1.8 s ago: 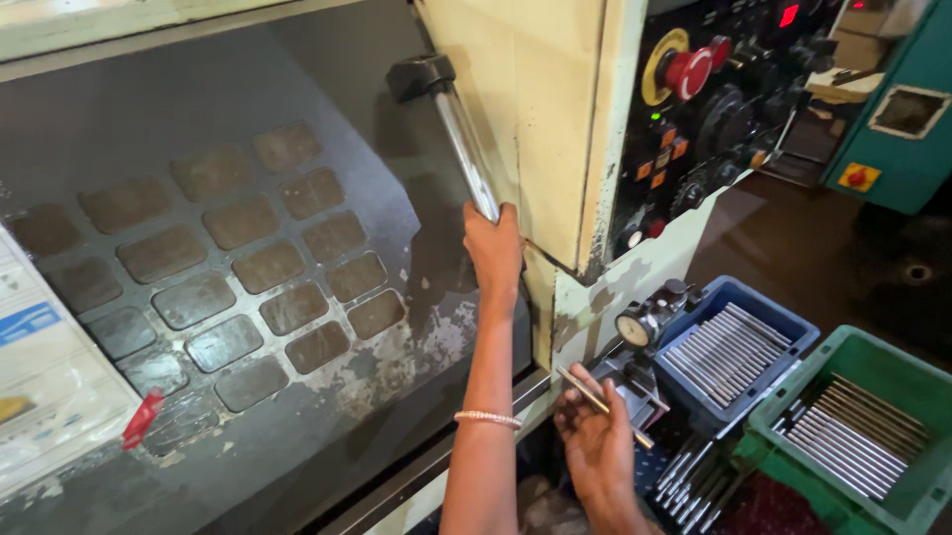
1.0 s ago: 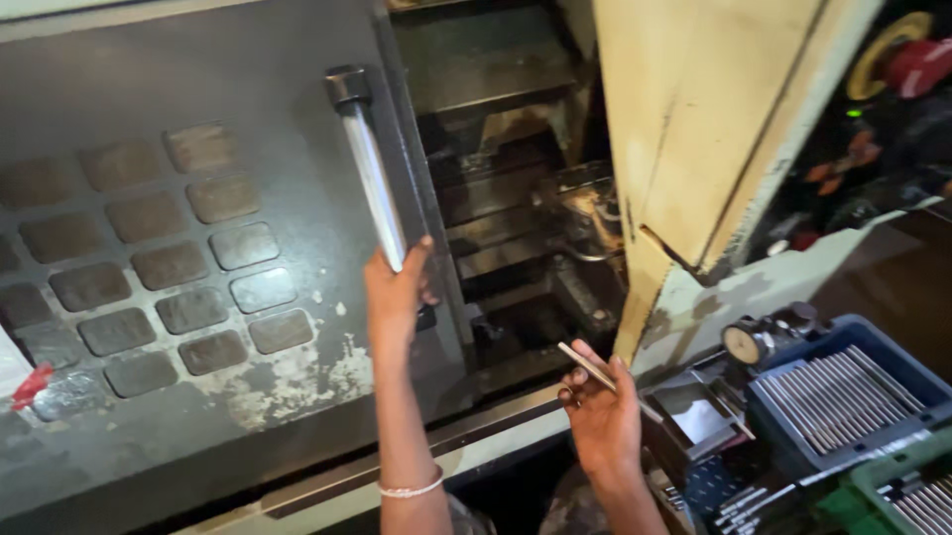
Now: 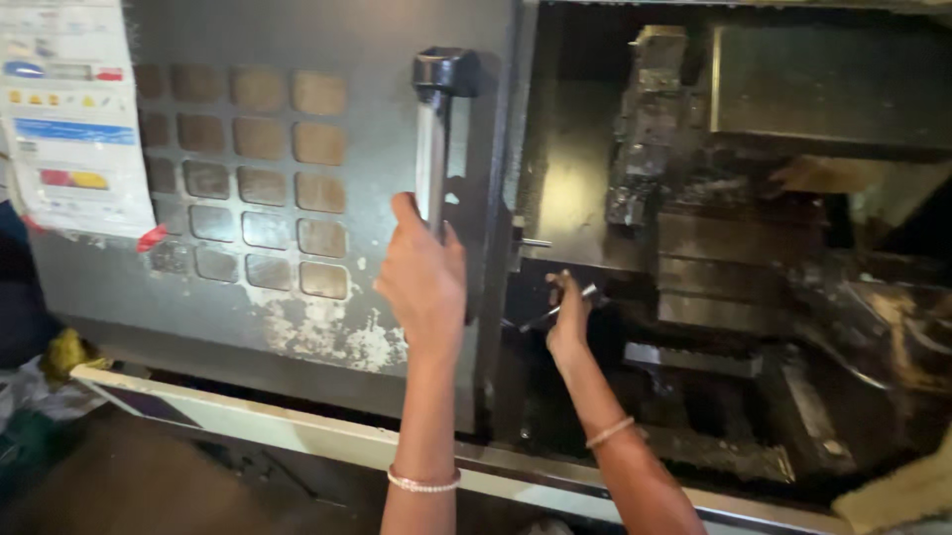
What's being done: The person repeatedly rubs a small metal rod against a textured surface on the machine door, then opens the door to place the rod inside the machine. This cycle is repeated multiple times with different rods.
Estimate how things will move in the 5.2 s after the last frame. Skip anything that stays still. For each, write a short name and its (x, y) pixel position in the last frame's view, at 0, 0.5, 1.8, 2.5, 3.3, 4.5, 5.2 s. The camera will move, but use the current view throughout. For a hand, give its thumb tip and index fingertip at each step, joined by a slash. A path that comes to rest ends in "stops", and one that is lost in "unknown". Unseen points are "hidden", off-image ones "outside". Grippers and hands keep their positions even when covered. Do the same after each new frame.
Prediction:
grey sliding machine door with window grid and handle: (207, 180) (208, 173) (221, 170) (227, 169) (220, 172) (206, 179) (423, 199)
small steel rod: (559, 308) (569, 252) (536, 243) (541, 247) (542, 247) (544, 242) hidden
small steel rod: (533, 242) (547, 241) (563, 253) (574, 252) (573, 255) (657, 457) (836, 529)
left hand: (445, 223)/(411, 204) (458, 221)/(423, 202) (454, 218)/(425, 211) (453, 220)/(419, 218) (450, 224)/(415, 220) (469, 259)/(450, 256) (777, 290)/(744, 289)
right hand: (564, 268)/(555, 274) (580, 224)/(568, 229) (551, 229)/(566, 235) (550, 239)/(557, 240) (550, 241)/(559, 244) (645, 401)/(649, 407) (812, 474)/(819, 479)

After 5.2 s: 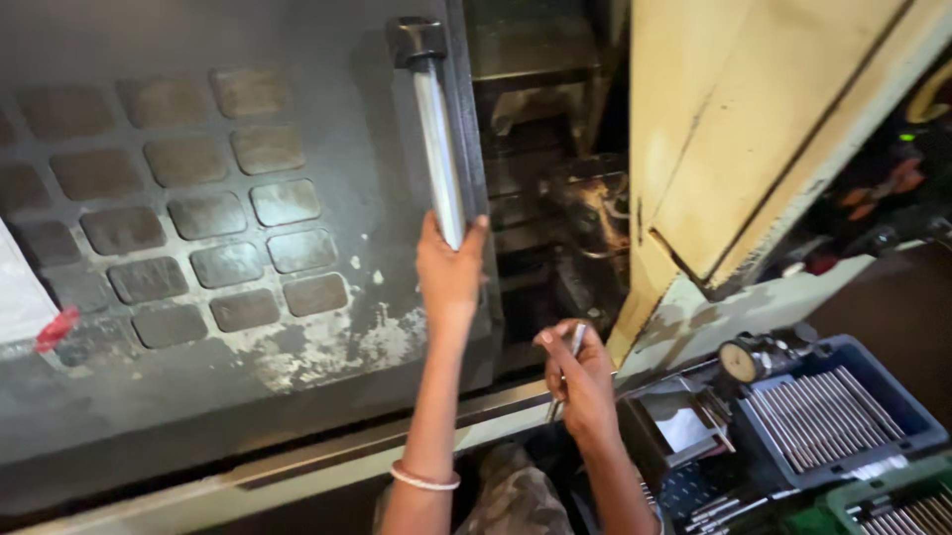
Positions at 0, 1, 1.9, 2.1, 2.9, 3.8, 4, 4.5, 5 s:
grey sliding machine door with window grid and handle: (123, 229) (317, 202) (325, 202) (326, 205) (329, 210) (323, 205) (321, 205) stops
small steel rod: (567, 369) (808, 312) (701, 421) (702, 422) (718, 445) (710, 418) (716, 413) (716, 412) (750, 429)
left hand: (481, 216)/(466, 222) (647, 196)/(623, 193) (644, 210)/(614, 199) (643, 214)/(616, 199) (647, 214)/(620, 203) stops
right hand: (554, 338)/(560, 339) (799, 298)/(801, 280) (682, 420)/(684, 413) (682, 425)/(684, 413) (674, 443)/(678, 434) (688, 428)/(694, 420) (693, 424)/(700, 415) (691, 418)/(700, 414) (737, 419)/(741, 416)

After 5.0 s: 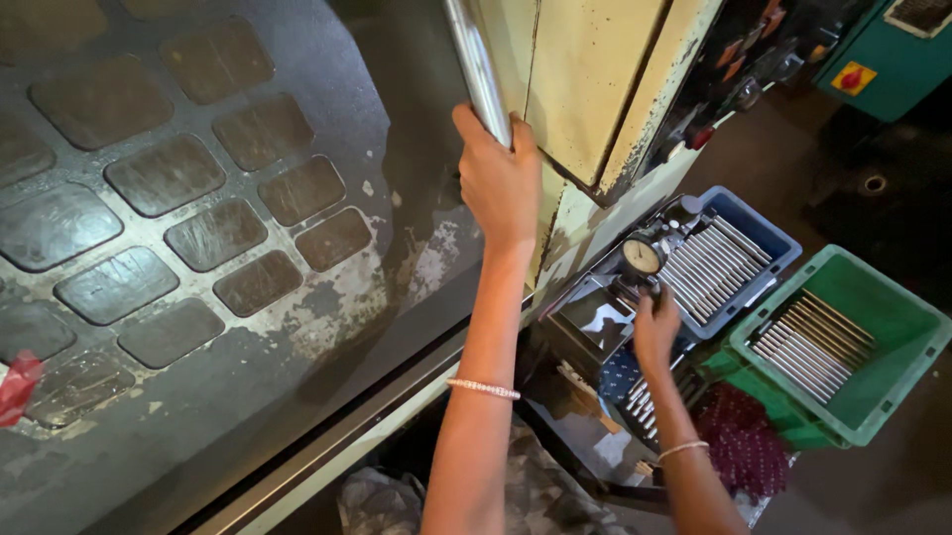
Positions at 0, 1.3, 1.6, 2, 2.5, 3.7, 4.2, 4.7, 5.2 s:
grey sliding machine door with window grid and handle: (54, 226) (69, 208) stops
small steel rod: (652, 293) (494, 418) (516, 372) (490, 403) (492, 400) (491, 433) (497, 442) (490, 474) (484, 460)
flat metal snap gauge: hidden hidden (500, 392) (483, 424) (478, 424) (486, 436) (488, 432) (391, 433) (425, 426)
left hand: (513, 117)/(481, 112) (466, 374)/(476, 359) (474, 387)/(488, 375) (460, 399)/(484, 408) (453, 402)/(483, 405) (463, 415)/(485, 439) (467, 415)/(479, 437) (362, 443)/(387, 430) (413, 433)/(429, 421)
right hand: (639, 288)/(642, 284) (497, 431)/(495, 411) (506, 391)/(512, 397) (508, 401)/(505, 413) (510, 407)/(498, 406) (499, 460)/(491, 437) (493, 466)/(493, 469) (472, 492)/(466, 465) (488, 450)/(471, 434)

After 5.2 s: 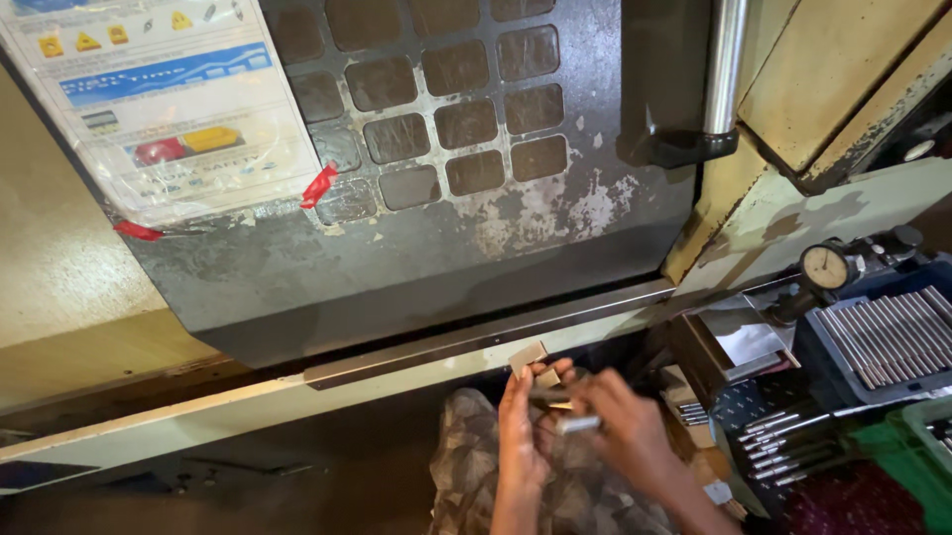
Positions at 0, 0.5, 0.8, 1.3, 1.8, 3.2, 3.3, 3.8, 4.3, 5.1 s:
small steel rod: (582, 424) (646, 355) (624, 360) (585, 378) (581, 379) (642, 408) (670, 381) (571, 382) (564, 392) (778, 325)
flat metal snap gauge: (537, 372) (604, 378) (585, 384) (572, 397) (572, 407) (546, 419) (531, 404) (544, 417) hidden hidden
left hand: (525, 372)/(540, 370) (507, 368)/(538, 400) (573, 381)/(590, 386) (550, 371)/(572, 394) (564, 376)/(586, 389) (533, 365)/(548, 401) (515, 369)/(536, 387) (522, 385)/(549, 389) (536, 356)/(548, 356) (614, 377)/(623, 364)
right hand: (587, 418)/(578, 395) (626, 358)/(621, 363) (608, 369)/(602, 367) (610, 390)/(596, 376) (608, 405)/(600, 388) (610, 409)/(624, 427) (638, 383)/(643, 401) (565, 400)/(570, 386) (561, 410)/(573, 389) (773, 337)/(786, 338)

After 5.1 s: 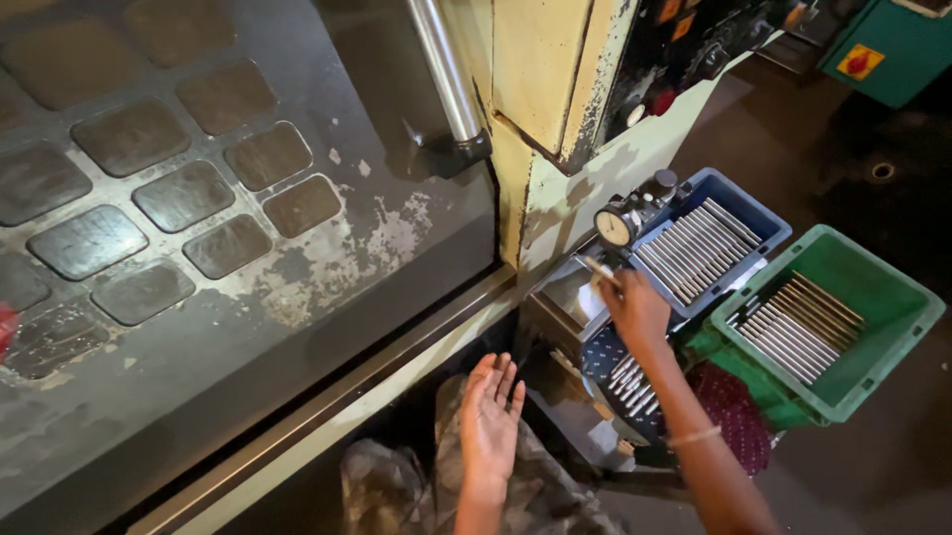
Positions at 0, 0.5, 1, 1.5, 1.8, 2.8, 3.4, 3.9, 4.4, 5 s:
small steel rod: (604, 273) (613, 266) (653, 267) (660, 276) (660, 276) (660, 276) (660, 276) hidden hidden hidden
small steel rod: hidden hidden hidden (631, 374) (628, 373) (579, 351) (430, 275) (311, 169) stops
left hand: (483, 376)/(490, 358) (502, 370)/(508, 363) (596, 364)/(601, 363) (612, 374)/(606, 362) (616, 369)/(611, 375) (569, 358)/(566, 338) (315, 250)/(286, 217) (260, 165)/(201, 121) (268, 175)/(216, 133) (271, 180)/(216, 132)
right hand: (606, 283)/(616, 279) (607, 272)/(620, 273) (648, 252)/(663, 249) (652, 322)/(657, 314) (638, 366)/(632, 379) (627, 356)/(606, 358) (398, 266)/(391, 236) (285, 165)/(266, 123) (290, 169)/(267, 131) (294, 164)/(271, 126)

